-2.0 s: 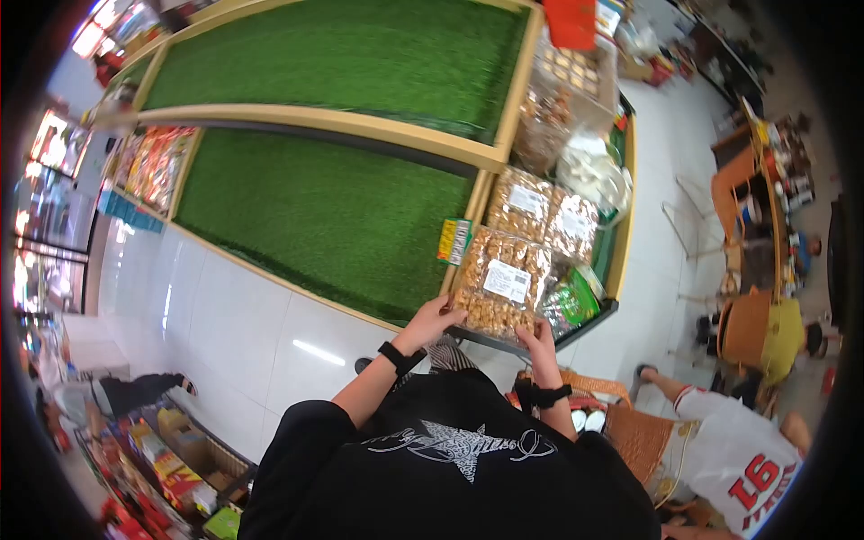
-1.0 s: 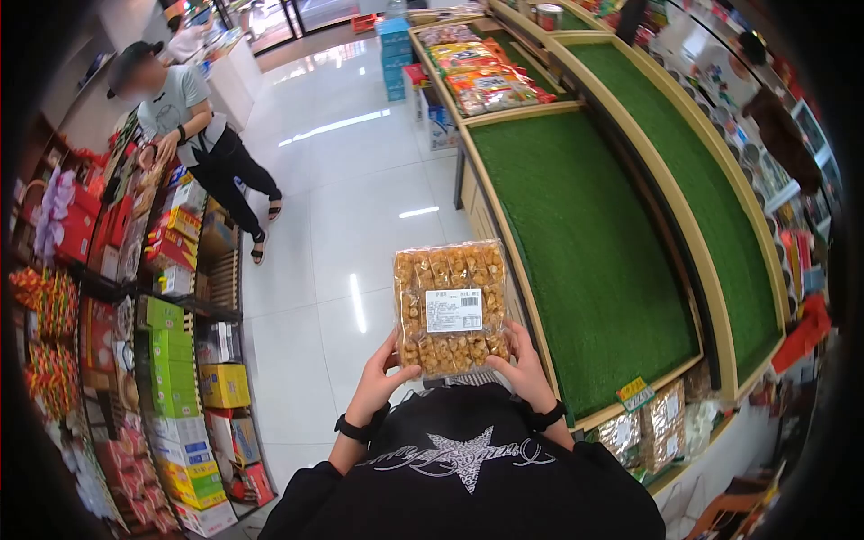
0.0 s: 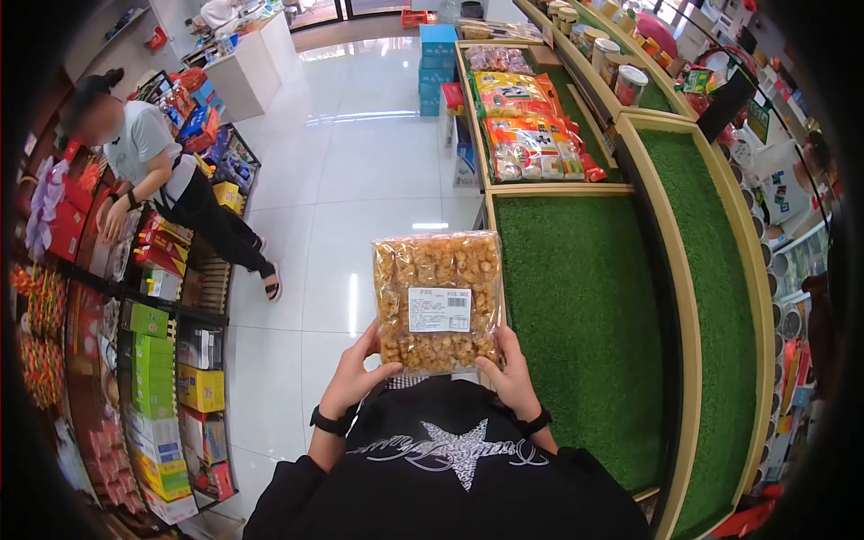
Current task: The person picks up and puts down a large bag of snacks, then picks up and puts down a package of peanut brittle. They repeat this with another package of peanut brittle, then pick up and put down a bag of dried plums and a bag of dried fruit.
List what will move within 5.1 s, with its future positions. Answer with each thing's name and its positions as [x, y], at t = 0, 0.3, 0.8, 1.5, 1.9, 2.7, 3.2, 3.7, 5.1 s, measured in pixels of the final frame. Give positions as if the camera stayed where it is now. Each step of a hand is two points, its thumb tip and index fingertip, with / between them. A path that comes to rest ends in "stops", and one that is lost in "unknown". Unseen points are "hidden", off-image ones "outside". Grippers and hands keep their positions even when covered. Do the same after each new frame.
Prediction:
clear package of golden brittle with white label: [439, 304] [449, 227] [424, 143] [531, 136] [568, 180] [580, 215] stops
left hand: [402, 367]/[380, 315] [404, 281]/[394, 236] [378, 185]/[382, 157] [486, 148]/[489, 141] [527, 168]/[535, 168] [560, 205]/[568, 199] [529, 190]/[536, 197] [502, 271]/[507, 282] [521, 515]/[523, 522]
right hand: [479, 361]/[494, 324] [481, 288]/[499, 259] [444, 192]/[468, 176] [539, 171]/[561, 168] [550, 212]/[573, 221] [565, 233]/[578, 246] [499, 285]/[501, 292] [407, 339]/[413, 345] [418, 539]/outside

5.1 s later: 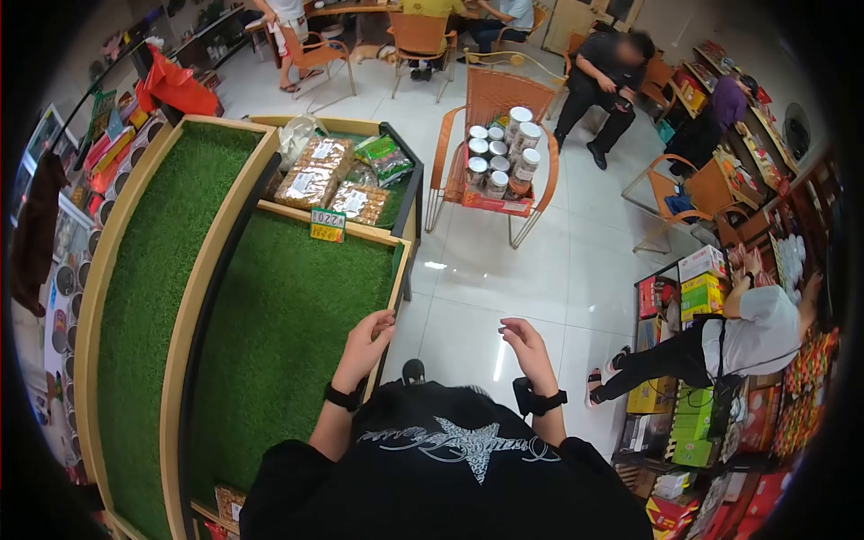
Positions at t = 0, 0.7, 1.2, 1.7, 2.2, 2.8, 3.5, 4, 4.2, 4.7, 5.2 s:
clear package of golden brittle with white label: [358, 204] [358, 204] [358, 204] [358, 204] [358, 204] [356, 202] [341, 156] [355, 197] [409, 244] [545, 337] [525, 437]
left hand: [393, 330]/[391, 314] [393, 233]/[384, 223] [394, 225]/[378, 225] [354, 214]/[340, 212] [357, 188]/[354, 200] [365, 203]/[354, 225] [343, 168]/[334, 183] [396, 210]/[372, 231] [464, 246]/[447, 289] [590, 313]/[586, 348] [573, 398]/[571, 438]
right hand: [506, 332]/[503, 324] [475, 211]/[471, 210] [454, 177]/[449, 178] [403, 171]/[398, 174] [380, 176]/[375, 177] [374, 193]/[371, 189] [368, 145]/[362, 146] [384, 160]/[354, 169] [421, 188]/[387, 204] [512, 279]/[493, 310] [488, 378]/[466, 414]

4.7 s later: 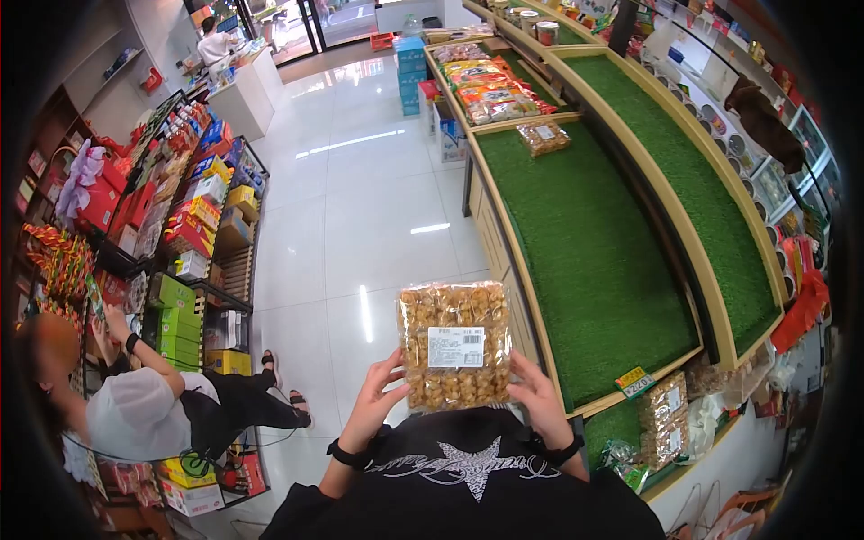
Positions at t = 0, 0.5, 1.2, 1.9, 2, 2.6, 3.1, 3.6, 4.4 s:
clear package of golden brittle with white label: [455, 346] [442, 253] [463, 156] [435, 94] [437, 97] [483, 75] [514, 111] [514, 150] [515, 134]
left hand: [408, 389]/[400, 352] [406, 294]/[391, 258] [436, 168]/[423, 151] [405, 95]/[404, 83] [407, 95]/[407, 84] [456, 70]/[458, 61] [495, 90]/[501, 94] [506, 129]/[509, 131] [507, 113]/[511, 117]
right hand: [508, 390]/[511, 354] [497, 285]/[496, 254] [508, 171]/[504, 156] [457, 103]/[465, 96] [458, 102]/[467, 98] [492, 79]/[505, 79] [513, 109]/[526, 119] [518, 150]/[521, 160] [504, 130]/[519, 148]

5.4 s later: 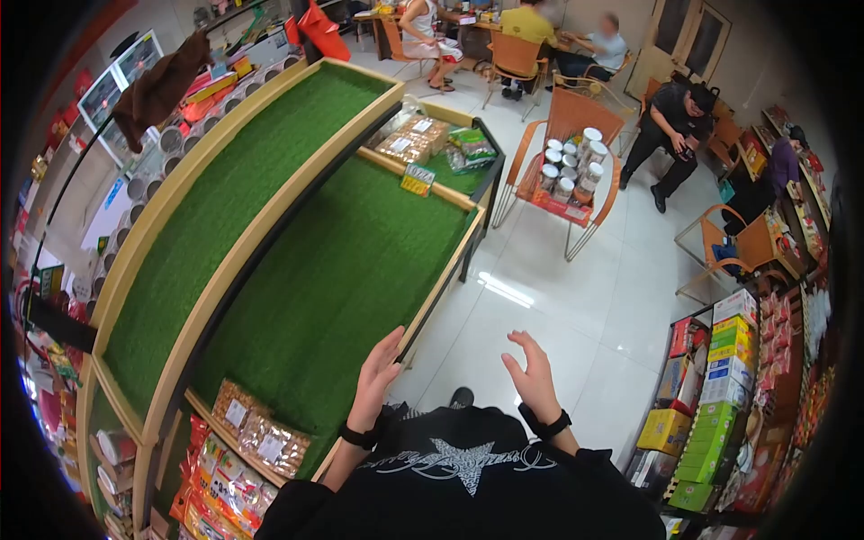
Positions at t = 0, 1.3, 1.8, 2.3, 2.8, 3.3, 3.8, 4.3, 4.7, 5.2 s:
clear package of golden brittle with white label: [404, 147] [404, 147] [404, 147] [404, 147] [404, 147] [398, 143] [400, 141] [428, 125] [492, 165] [573, 246]
right hand: [506, 358]/[512, 339] [569, 180]/[567, 177] [563, 133]/[558, 128] [516, 117]/[509, 113] [469, 105]/[461, 101] [418, 143]/[416, 144] [416, 131]/[414, 137] [450, 120]/[441, 121] [502, 150]/[485, 150] [548, 205]/[531, 219]

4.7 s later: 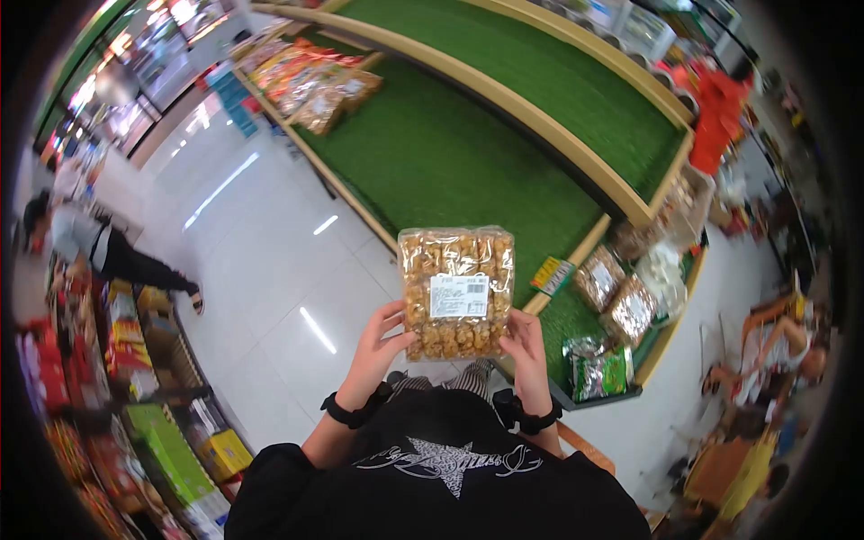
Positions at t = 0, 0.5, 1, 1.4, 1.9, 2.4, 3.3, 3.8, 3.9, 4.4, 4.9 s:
clear package of golden brittle with white label: [458, 293] [300, 323] [233, 222] [219, 191] [208, 141] [228, 125] [352, 106] [377, 110] stops
left hand: [412, 337]/[401, 300] [274, 380]/[256, 343] [212, 271]/[201, 250] [200, 228]/[197, 220] [180, 166]/[184, 155] [202, 140]/[210, 130] [334, 103]/[343, 102] [375, 106]/[376, 102] [374, 103]/[376, 99] [317, 91]/[331, 96] [304, 103]/[320, 108]
right hand: [505, 341]/[513, 314] [360, 340]/[354, 308] [273, 218]/[272, 193] [253, 185]/[250, 166] [229, 149]/[237, 132] [237, 137]/[250, 125] [354, 114]/[371, 121] [382, 111]/[399, 115] [382, 110]/[400, 115] [350, 111]/[360, 116] [278, 158]/[292, 160]

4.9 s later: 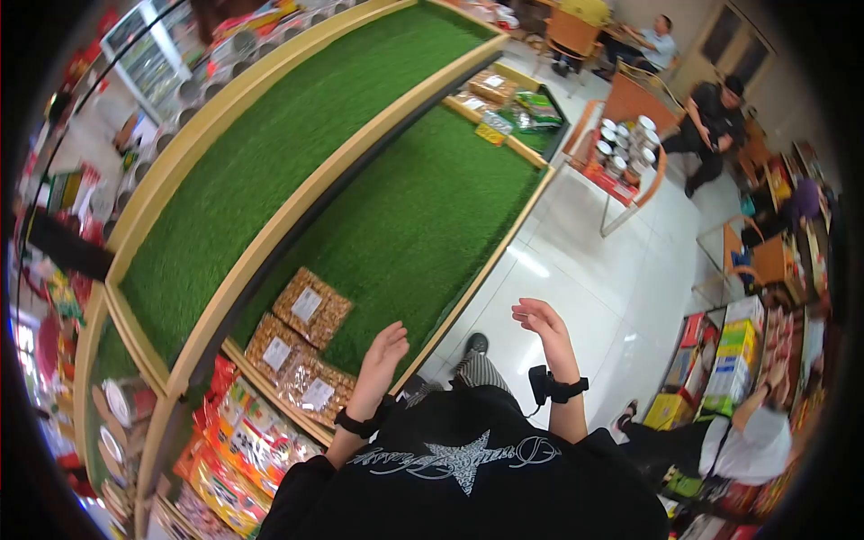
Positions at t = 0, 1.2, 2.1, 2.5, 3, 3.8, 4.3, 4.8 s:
clear package of golden brittle with white label: [493, 86] [493, 86] [493, 86] [493, 86] [493, 86] [506, 101] [517, 95] [562, 209]
left hand: [403, 345]/[400, 324] [614, 213]/[606, 204] [557, 114]/[549, 112] [549, 101]/[542, 102] [515, 67]/[509, 76] [513, 112]/[496, 113] [538, 103]/[517, 103] [599, 225]/[579, 235]
right hand: [531, 316]/[523, 303] [687, 263]/[679, 251] [614, 128]/[607, 125] [575, 90]/[569, 91] [525, 60]/[520, 63] [521, 93]/[516, 98] [540, 92]/[528, 92] [580, 183]/[557, 183]

